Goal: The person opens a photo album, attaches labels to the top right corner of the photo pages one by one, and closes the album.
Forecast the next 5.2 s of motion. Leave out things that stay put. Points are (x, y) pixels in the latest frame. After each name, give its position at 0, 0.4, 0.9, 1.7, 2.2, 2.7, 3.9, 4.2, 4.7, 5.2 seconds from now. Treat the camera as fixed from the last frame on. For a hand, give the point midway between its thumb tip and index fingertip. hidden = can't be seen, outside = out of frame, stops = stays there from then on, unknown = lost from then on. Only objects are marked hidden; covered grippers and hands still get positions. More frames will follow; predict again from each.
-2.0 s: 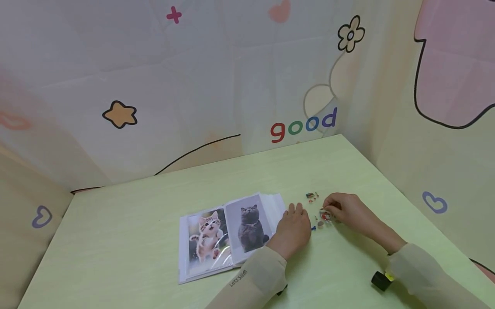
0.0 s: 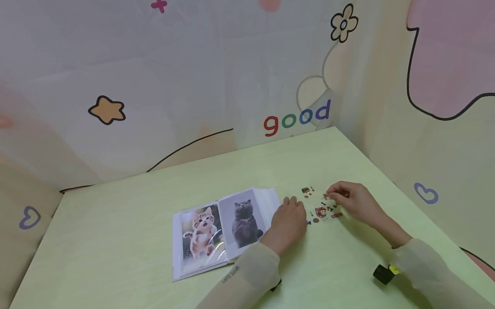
small red and white sticker: (326, 197) (320, 194) (310, 188) (293, 184) (281, 185) (263, 186) (216, 199) (213, 202) (212, 205) (211, 207)
left hand: (299, 211) (300, 206) (285, 205) (249, 204) (226, 206) (213, 211) (201, 219) stops
right hand: (326, 193) (320, 190) (309, 184) (292, 181) (280, 180) (263, 181) (218, 193) (214, 196) (212, 198) (211, 201)

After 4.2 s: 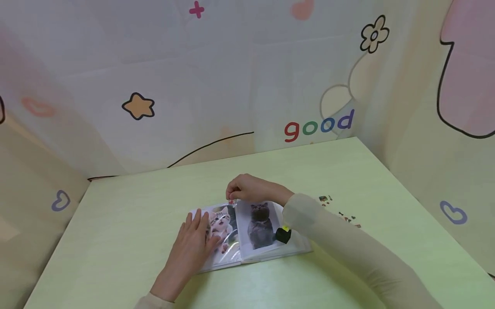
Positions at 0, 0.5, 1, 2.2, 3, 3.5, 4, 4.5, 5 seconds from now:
left hand: (218, 221) (218, 221) (218, 222) (222, 224) (224, 231) stops
right hand: (233, 196) (230, 198) (229, 201) (232, 211) stops

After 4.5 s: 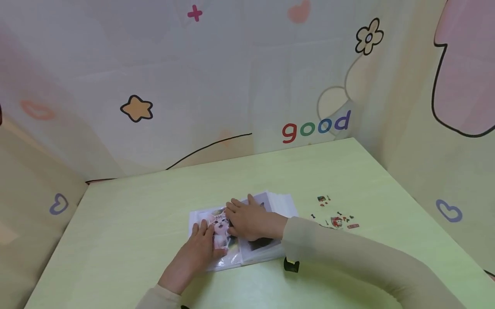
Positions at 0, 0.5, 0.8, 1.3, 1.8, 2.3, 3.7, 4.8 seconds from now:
left hand: (224, 232) (224, 232) (224, 232) (224, 233) (224, 232) (224, 233) (239, 211) (296, 215)
right hand: (230, 215) (230, 213) (230, 213) (231, 219) (231, 214) (231, 213) (293, 192) (327, 207)

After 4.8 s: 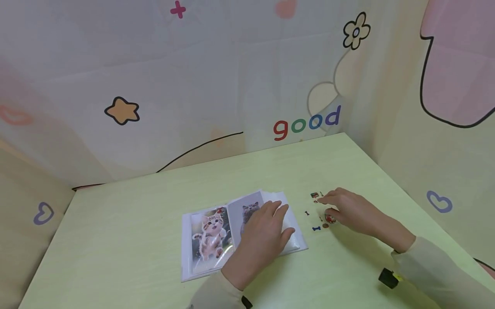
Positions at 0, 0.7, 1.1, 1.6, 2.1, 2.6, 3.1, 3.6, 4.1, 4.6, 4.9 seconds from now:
left hand: (289, 213) (309, 215) (312, 218) (312, 219) stops
right hand: (320, 204) (323, 208) (325, 212) stops

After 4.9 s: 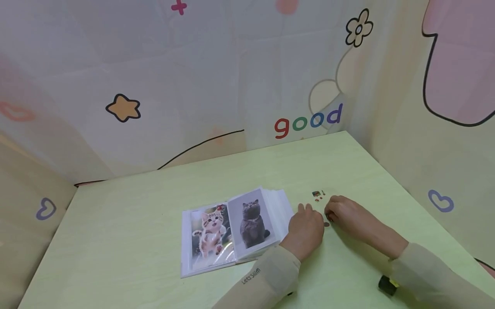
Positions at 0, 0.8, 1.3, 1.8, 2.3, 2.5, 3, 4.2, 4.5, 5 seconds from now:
larger red cartoon sticker: hidden hidden hidden (334, 217) (337, 221) (341, 226) (346, 222) (335, 211) (322, 204) (306, 197)
left hand: (314, 221) (314, 221) (314, 221) (314, 221) (314, 221) (316, 220) (316, 221) (309, 216) (295, 206) (265, 203)
right hand: (326, 212) (327, 212) (329, 211) (331, 212) (333, 219) (337, 222) (346, 220) (332, 206) (320, 201) (303, 193)

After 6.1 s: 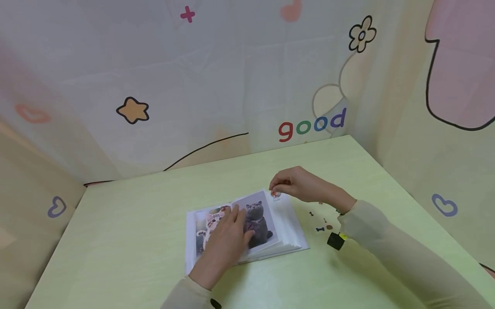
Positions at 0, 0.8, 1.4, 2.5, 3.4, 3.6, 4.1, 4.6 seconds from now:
larger red cartoon sticker: (276, 194) (266, 194) (264, 198) (262, 198) hidden hidden hidden (262, 199)
left hand: (251, 215) (260, 220) stops
right hand: (273, 190) (264, 190) (261, 193) (260, 196) (263, 204) (262, 207) (260, 202) (262, 196)

